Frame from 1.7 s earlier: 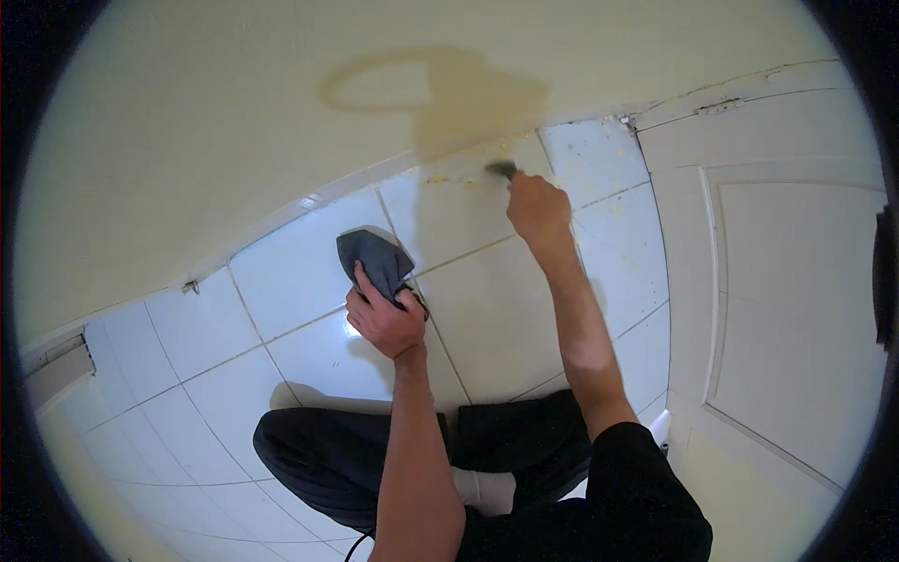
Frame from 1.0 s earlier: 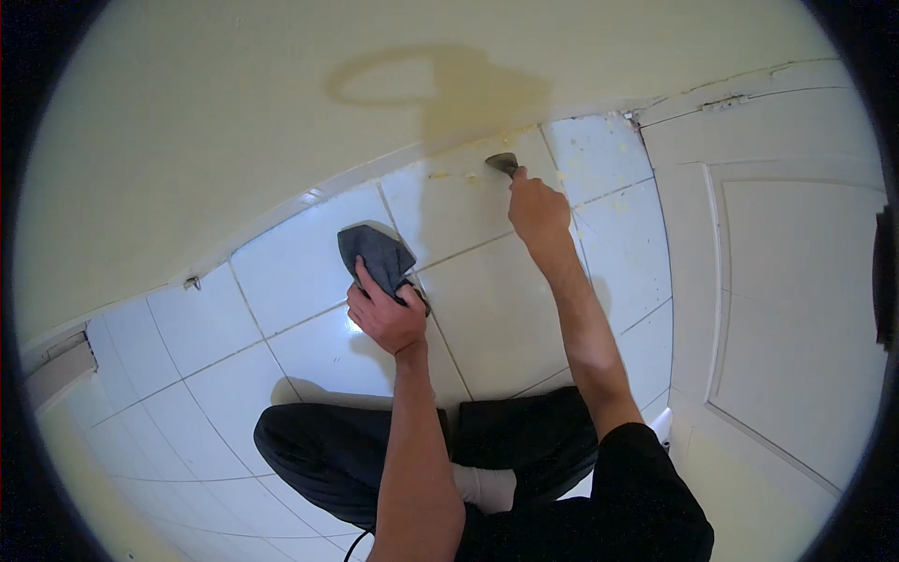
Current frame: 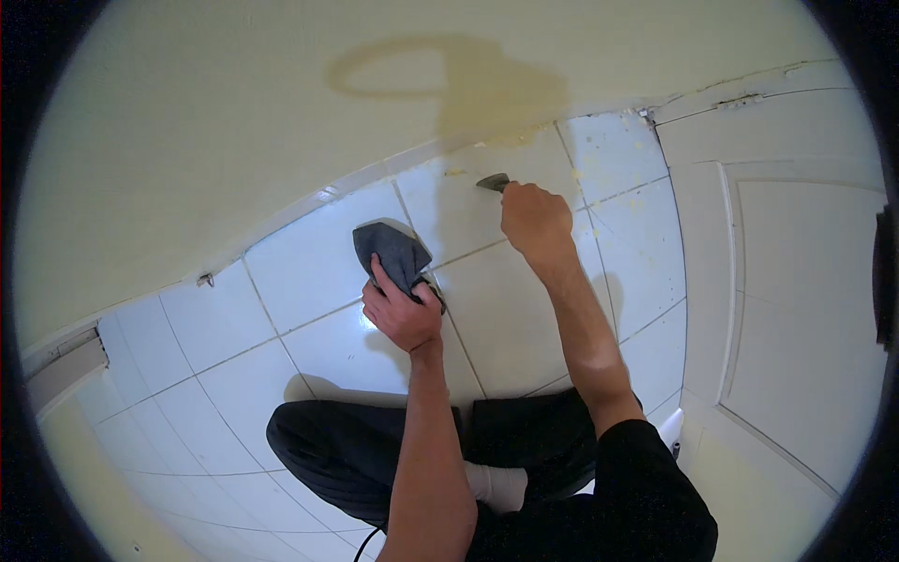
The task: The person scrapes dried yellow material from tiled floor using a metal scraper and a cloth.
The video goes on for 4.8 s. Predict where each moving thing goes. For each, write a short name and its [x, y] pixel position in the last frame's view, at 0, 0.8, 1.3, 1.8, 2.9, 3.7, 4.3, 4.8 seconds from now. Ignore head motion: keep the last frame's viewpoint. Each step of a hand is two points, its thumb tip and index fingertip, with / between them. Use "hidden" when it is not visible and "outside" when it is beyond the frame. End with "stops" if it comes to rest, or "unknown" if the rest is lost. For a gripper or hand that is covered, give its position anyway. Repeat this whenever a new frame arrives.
metal scraper: [497, 183] [495, 161] [518, 215] [518, 225] [521, 250] [548, 234] [548, 227] [543, 234]
right hand: [512, 197]/[512, 199] [505, 189]/[510, 178] [539, 249]/[542, 224] [532, 267]/[538, 239] [540, 276]/[538, 249] [560, 257]/[560, 244] [558, 254]/[558, 238] [550, 257]/[550, 241]

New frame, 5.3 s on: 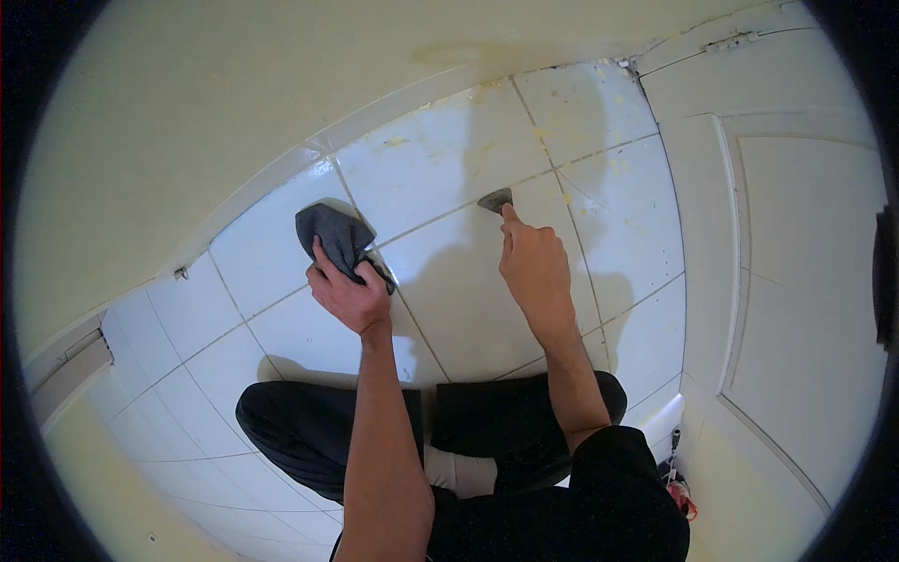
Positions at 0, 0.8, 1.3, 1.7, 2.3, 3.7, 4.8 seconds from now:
metal scraper: [499, 202] [488, 197] [482, 168] [563, 153] [576, 196] [561, 219] [562, 207]
right hand: [506, 236]/[508, 211] [498, 229]/[501, 203] [489, 214]/[494, 177] [566, 190]/[575, 168] [597, 204]/[595, 196] [573, 229]/[581, 242] [574, 235]/[578, 231]

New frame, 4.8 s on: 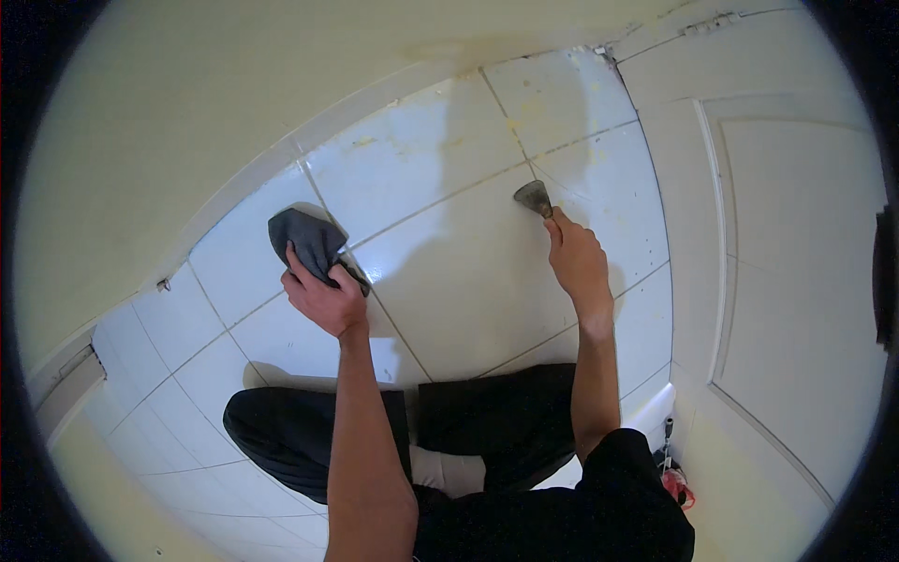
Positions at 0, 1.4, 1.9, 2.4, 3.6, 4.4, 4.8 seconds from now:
metal scraper: [537, 200] [518, 222] [496, 256] [504, 231] [460, 245] [447, 243] [421, 225]
right hand: [550, 227]/[554, 223] [525, 233]/[535, 242] [522, 262]/[533, 265] [524, 244]/[545, 248] [487, 258]/[509, 259] [472, 252]/[493, 254] [444, 245]/[467, 252]

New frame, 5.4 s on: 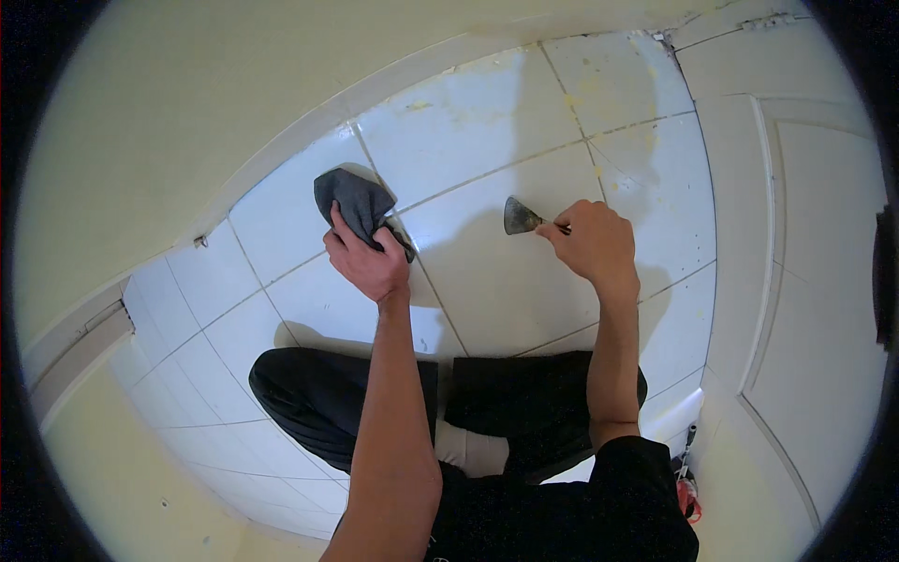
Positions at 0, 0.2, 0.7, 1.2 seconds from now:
metal scraper: [524, 218] [460, 257] [458, 275] [455, 289]
right hand: [535, 236]/[559, 241] [482, 262]/[507, 266] [472, 283]/[498, 278] [470, 295]/[491, 287]

